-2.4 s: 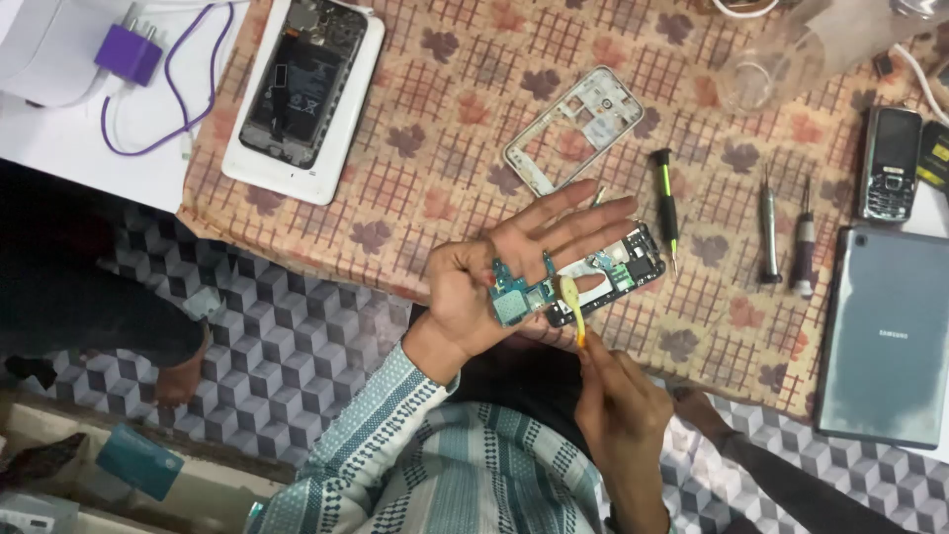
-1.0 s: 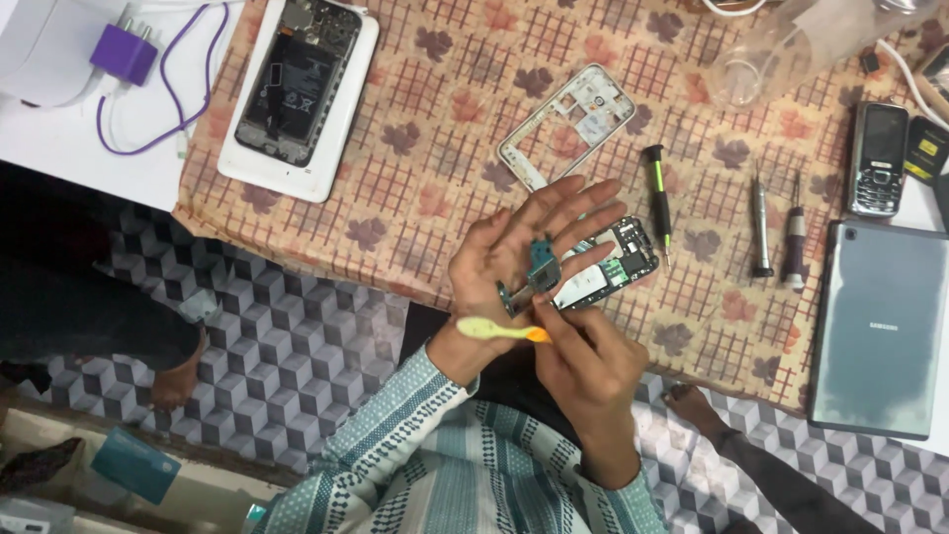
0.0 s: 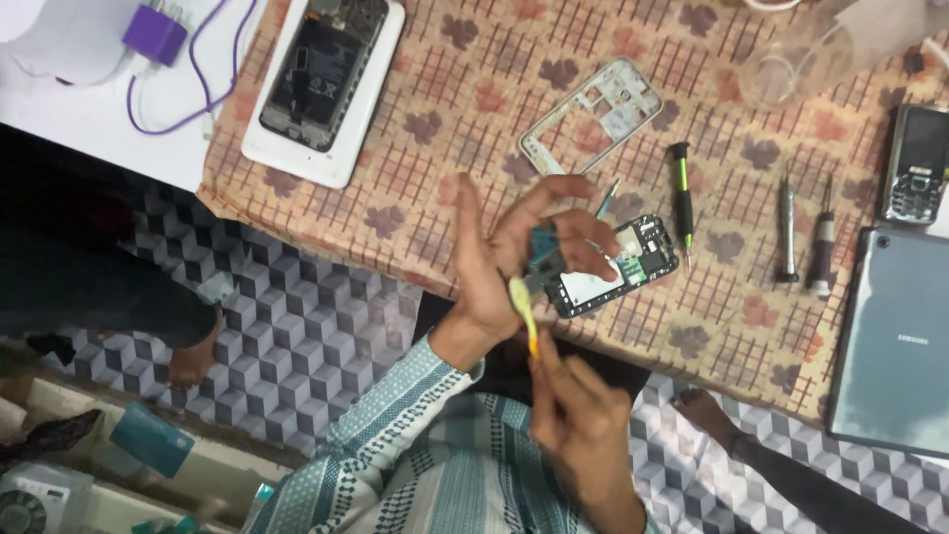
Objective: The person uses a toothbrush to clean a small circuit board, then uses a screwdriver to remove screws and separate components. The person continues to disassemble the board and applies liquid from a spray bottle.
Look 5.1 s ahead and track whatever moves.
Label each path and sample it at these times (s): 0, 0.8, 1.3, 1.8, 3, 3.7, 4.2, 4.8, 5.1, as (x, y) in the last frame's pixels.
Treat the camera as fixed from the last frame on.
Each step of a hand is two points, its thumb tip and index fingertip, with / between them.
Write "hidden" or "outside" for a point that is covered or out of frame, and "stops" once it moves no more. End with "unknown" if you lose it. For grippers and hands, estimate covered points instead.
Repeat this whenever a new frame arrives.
yellow-orange toothbrush: (532, 338) (537, 324) (543, 341) (536, 341) (530, 342) (539, 341) (540, 350) (566, 331) (538, 356)
left hand: (458, 181)/(597, 197) (468, 183)/(597, 208) (477, 191)/(611, 219) (445, 192)/(572, 194) (449, 196)/(564, 209) (469, 213)/(581, 237) (459, 184)/(588, 208) (453, 179)/(585, 203) (451, 181)/(580, 209)
right hand: (539, 360)/(538, 325) (544, 354)/(547, 320) (552, 352)/(554, 319) (545, 352)/(548, 324) (541, 356)/(542, 330) (547, 354)/(547, 327) (545, 358)/(547, 325) (566, 360)/(571, 326) (554, 369)/(555, 338)

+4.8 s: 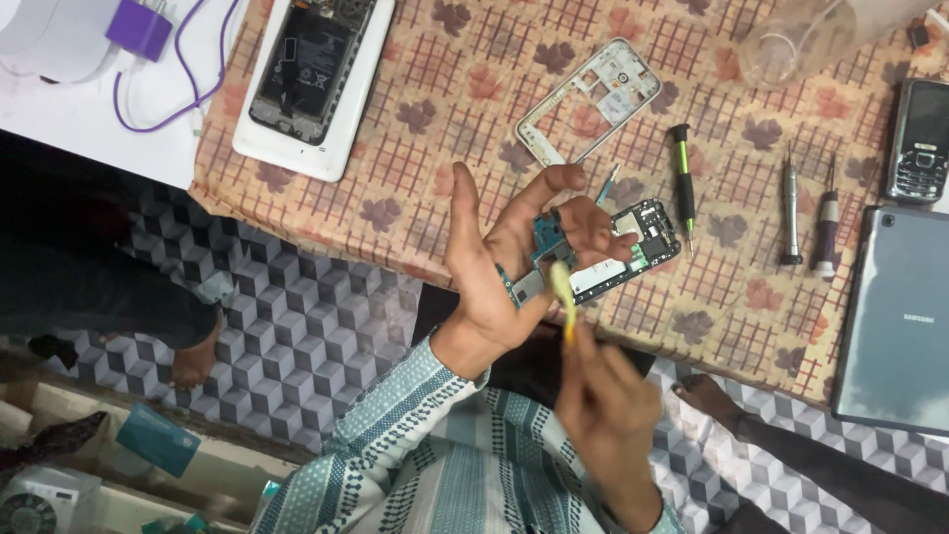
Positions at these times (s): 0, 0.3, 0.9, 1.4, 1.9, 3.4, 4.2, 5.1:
small teal circuit board: (537, 266) (546, 263) (536, 262) (538, 266) (539, 269) (528, 246) (546, 273) (540, 289)
yellow-orange toothbrush: (569, 323) (542, 349) (568, 323) (542, 354) (567, 325) (567, 307) (591, 285) (579, 308)
left hand: (448, 173)/(584, 191) (446, 174)/(579, 199) (453, 179)/(570, 197) (471, 179)/(576, 212) (433, 175)/(580, 208) (435, 159)/(585, 178) (499, 189)/(635, 200) (511, 197)/(645, 231)
right hand: (571, 352)/(574, 318) (559, 362)/(558, 331) (569, 349)/(572, 318) (547, 360)/(550, 327) (574, 344)/(578, 312) (575, 324)/(576, 290) (596, 324)/(601, 288) (582, 333)/(585, 299)

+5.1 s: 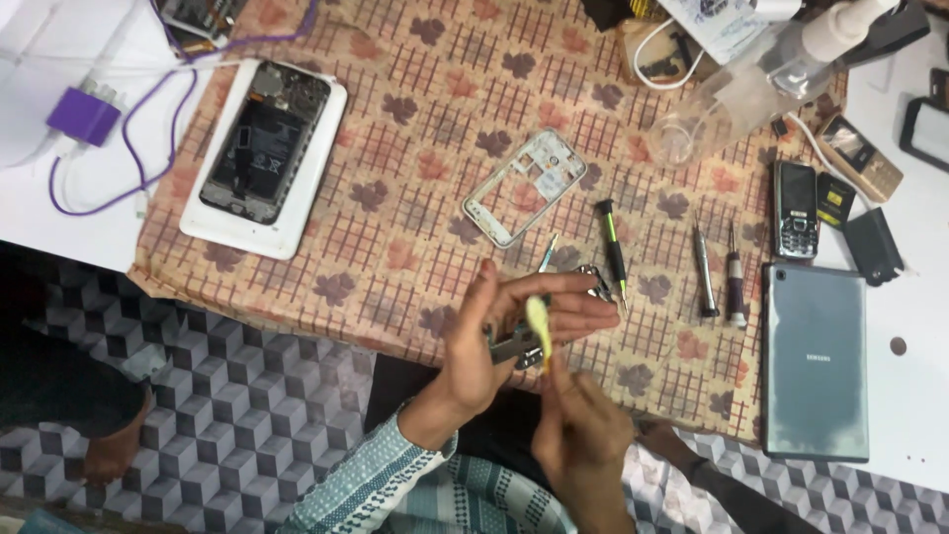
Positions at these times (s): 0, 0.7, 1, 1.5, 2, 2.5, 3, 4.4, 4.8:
small teal circuit board: (515, 340) (508, 331) (501, 327) (511, 327) (511, 310) (511, 298) (527, 314) (527, 321) (488, 304)
yellow-orange toothbrush: (547, 356) (548, 348) (537, 349) (543, 333) (558, 320) (556, 358) (569, 360) (654, 252) (603, 236)
green and black screwdriver: (612, 251) (612, 251) (612, 251) (612, 251) (612, 251) (612, 251) (612, 251) (612, 251) (585, 231)
left hand: (487, 259)/(599, 285) (453, 262)/(580, 277) (449, 249)/(573, 264) (479, 258)/(572, 267) (513, 300)/(571, 245) (489, 312)/(562, 209) (514, 327)/(579, 239) (502, 343)/(580, 273) (470, 299)/(519, 248)
right hand: (551, 380)/(553, 348) (543, 383)/(538, 344) (540, 376)/(543, 339) (540, 375)/(544, 334) (556, 356)/(559, 319) (559, 380)/(558, 349) (562, 388)/(568, 354) (658, 273)/(667, 248) (604, 255)/(620, 223)

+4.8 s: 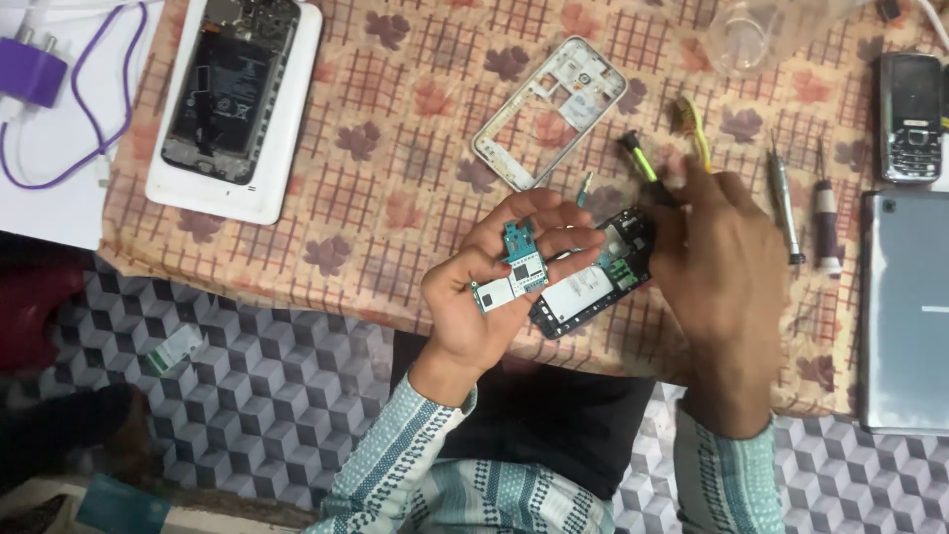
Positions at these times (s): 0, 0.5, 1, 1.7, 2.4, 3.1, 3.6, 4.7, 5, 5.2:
green and black screwdriver: (654, 182) (618, 312) (593, 318) (601, 320) (589, 339) (587, 350) (557, 332) (563, 341) (556, 334) (540, 330)
left hand: (492, 270)/(555, 200) (504, 265)/(569, 218) (501, 278)/(537, 256) (504, 285)/(536, 270) (511, 275)/(536, 270) (506, 285)/(527, 269) (540, 279)/(533, 257) (493, 265)/(503, 253) (492, 275)/(505, 257) (489, 278)/(506, 255)
right hand: (667, 203)/(691, 159) (616, 308)/(607, 301) (573, 319)/(574, 307) (596, 331)/(590, 316) (578, 346)/(578, 329) (585, 355)/(579, 340) (558, 326)/(558, 313) (547, 342)/(551, 324) (546, 330)/(551, 315) (528, 337)/(544, 324)

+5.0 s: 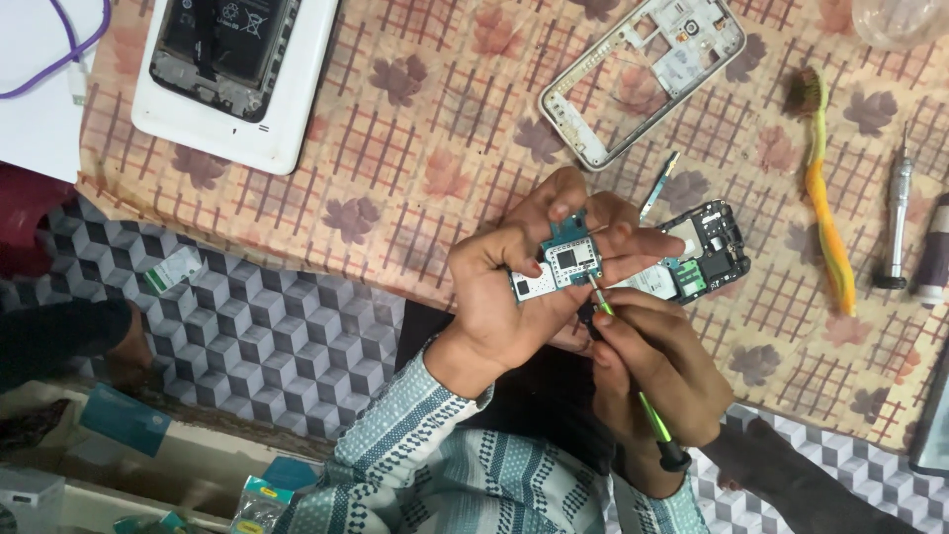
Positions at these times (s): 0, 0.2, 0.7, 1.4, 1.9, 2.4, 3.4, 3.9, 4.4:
small teal circuit board: (562, 261) (561, 263) (562, 277) (546, 261) (551, 266) (562, 281) (652, 349) (632, 354) (623, 348)
green and black screwdriver: (636, 383) (616, 371) (651, 396) (631, 384) (633, 385) (658, 383) (695, 448) (668, 434) (676, 457)
left hand: (535, 251)/(555, 230) (531, 255)/(556, 226) (537, 271)/(572, 243) (531, 211)/(549, 219) (545, 212)/(552, 233) (542, 262)/(570, 243) (631, 343)/(654, 312) (612, 350)/(629, 304) (607, 329)/(617, 304)
right hand: (597, 329)/(603, 308) (573, 334)/(593, 318) (637, 367)/(625, 342) (589, 357)/(609, 332) (589, 352)/(601, 336) (628, 357)/(617, 334) (658, 403)/(650, 397) (646, 415)/(636, 384) (665, 456)/(630, 402)

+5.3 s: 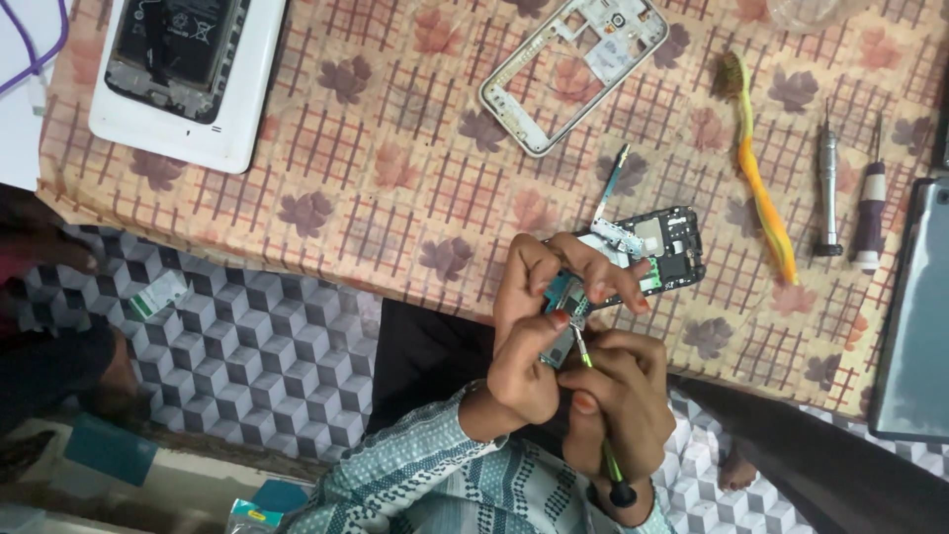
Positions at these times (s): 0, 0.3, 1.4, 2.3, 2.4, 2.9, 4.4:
small teal circuit board: (564, 314) (564, 312) (561, 313) (565, 310) (567, 309) (570, 309) (588, 298)
green and black screwdriver: (599, 415) (584, 400) (602, 414) (600, 390) (600, 396) (672, 367) (675, 345)
left hand: (559, 323)/(547, 287) (562, 326)/(548, 279) (556, 335)/(533, 291) (547, 326)/(536, 277) (552, 319)/(551, 265) (576, 262)/(626, 245) (579, 272)/(632, 252)
right hand: (579, 382)/(574, 372) (546, 366)/(561, 362) (593, 386)/(581, 372) (561, 358)/(562, 362) (556, 365)/(569, 357) (579, 354)/(636, 335) (594, 330)/(648, 323)

